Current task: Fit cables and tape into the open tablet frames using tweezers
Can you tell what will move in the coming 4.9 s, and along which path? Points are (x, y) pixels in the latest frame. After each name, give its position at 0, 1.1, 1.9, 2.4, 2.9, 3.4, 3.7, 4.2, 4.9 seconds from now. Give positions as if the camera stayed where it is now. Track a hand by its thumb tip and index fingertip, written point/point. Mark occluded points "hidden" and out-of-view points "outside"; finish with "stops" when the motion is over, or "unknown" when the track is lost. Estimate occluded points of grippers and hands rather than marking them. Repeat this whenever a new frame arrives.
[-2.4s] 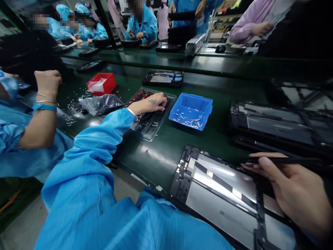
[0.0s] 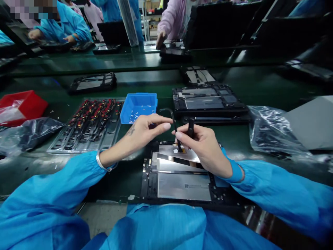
black tweezers: (191, 128) (203, 124) (196, 129) (204, 124) (202, 128) (213, 150) (213, 146) stops
black flex cable: (172, 117) (184, 127) (172, 143) (183, 126) (179, 123) (190, 151) stops
left hand: (171, 124)/(171, 126) (184, 123)/(182, 125) (143, 123)/(145, 121) (178, 128)/(170, 133) (175, 125)/(175, 125) (170, 146)/(173, 144) (174, 155)/(181, 149) (175, 156)/(182, 149) (176, 152)/(182, 148)
right hand: (175, 135)/(174, 137) (184, 126)/(184, 132) (178, 132)/(179, 135) (187, 123)/(185, 131) (185, 128)/(188, 133) (206, 151)/(203, 155) (205, 148)/(205, 152) stops

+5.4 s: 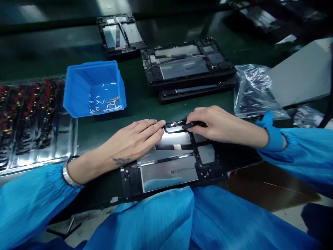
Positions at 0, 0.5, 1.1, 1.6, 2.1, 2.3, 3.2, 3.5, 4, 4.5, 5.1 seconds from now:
black tweezers: (195, 124) (193, 124) (197, 123) (192, 124) (223, 123) (235, 211) (314, 210) hidden (289, 147) (275, 141) (256, 198)
open tablet frame with silver backing: (169, 156) (169, 156) (169, 156) (169, 156) (169, 157) (167, 160) (178, 169) hidden (214, 125) (205, 124) (165, 158)
left hand: (155, 141)/(161, 132) (155, 140)/(162, 132) (157, 139)/(166, 131) (154, 140)/(166, 132) (172, 136)/(183, 127) (172, 123)/(174, 119) (181, 115)/(179, 102) unknown
right hand: (190, 127)/(189, 130) (189, 127)/(189, 129) (189, 125)/(192, 128) (190, 126)/(192, 128) (200, 123)/(194, 122) (239, 220)/(176, 200) (246, 193)/(248, 208) (324, 145)/outside (254, 129)/(251, 98) (249, 124)/(242, 98) (209, 195)/(192, 203)

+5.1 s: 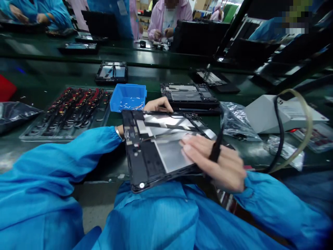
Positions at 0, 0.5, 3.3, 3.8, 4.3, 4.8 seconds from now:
black tweezers: (216, 147) (185, 168) (249, 100) (229, 99) (284, 100) (283, 149)
open tablet frame with silver backing: (169, 144) (172, 154) (172, 150) stops
open tablet frame with silver backing: (187, 94) (187, 94) (187, 94) (193, 93) (198, 97) (198, 97)
left hand: (172, 119)/(170, 111) (131, 133)/(134, 127) (165, 125)/(168, 124) (173, 90)/(171, 83) (193, 94)/(191, 72) (230, 139)/(237, 139)
right hand: (196, 159)/(186, 149) (177, 177)/(169, 168) (246, 89)/(234, 91) (222, 92)/(218, 94) (294, 95)/(280, 82) (267, 143)/(266, 139)

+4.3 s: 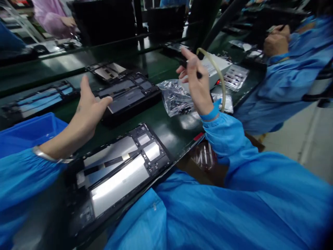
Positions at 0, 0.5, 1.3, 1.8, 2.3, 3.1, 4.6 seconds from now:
black tweezers: (190, 67) (212, 109) (203, 105) (219, 107) outside (203, 112) (111, 126)
left hand: (115, 98)/(96, 72) (176, 120)/(183, 116) (165, 124)/(178, 118) (172, 125)/(182, 122) (284, 129)/(290, 118) (96, 147)/(103, 139) (102, 154)/(109, 148)
right hand: (190, 60)/(180, 51) (201, 111)/(199, 106) (193, 107)/(191, 107) (207, 107)/(202, 106) outside/(327, 122) (224, 108)/(205, 102) (103, 137)/(109, 136)

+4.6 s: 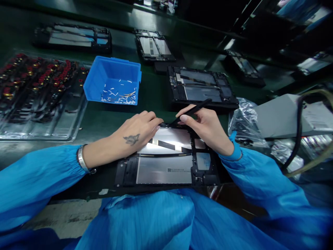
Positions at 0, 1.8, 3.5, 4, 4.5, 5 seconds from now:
black tweezers: (191, 111) (205, 110) (182, 108) (185, 109) (187, 121) (195, 135)
black flex cable: hidden hidden (170, 111) (173, 114) (170, 126) (178, 151)
open tablet frame with silver backing: (155, 47) (155, 47) (136, 52) (135, 33) outside (213, 78)
left hand: (157, 127)/(159, 125) (73, 75)/(76, 75) (122, 43)/(118, 46) unknown
right hand: (178, 117)/(177, 117) (187, 112)/(182, 113) (168, 105)/(168, 116) (171, 107)/(168, 116) (169, 129)/(165, 131) (180, 154)/(169, 149)

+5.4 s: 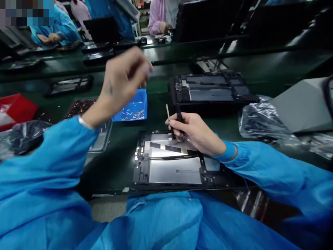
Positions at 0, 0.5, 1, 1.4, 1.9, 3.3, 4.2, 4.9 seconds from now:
black tweezers: (179, 117) (177, 121) (177, 121) (178, 120) (185, 110) (195, 110) (187, 116) (194, 109)
black flex cable: (170, 124) (166, 119) (167, 127) (167, 131) (169, 114) (175, 117) (159, 137) (170, 114)
left hand: (153, 68)/(156, 73) (165, 124)/(161, 127) (138, 105)/(136, 109) (131, 104)/(130, 107) (171, 122)/(165, 130) (170, 113)/(170, 115) (133, 118)/(136, 119) (167, 114)/(160, 121)
right hand: (167, 120)/(169, 124) (167, 126)/(167, 130) (166, 127)/(167, 131) (164, 127)/(167, 130) (170, 117)/(167, 117) (172, 115)/(175, 123) (169, 121)/(170, 127) (177, 109)/(173, 117)

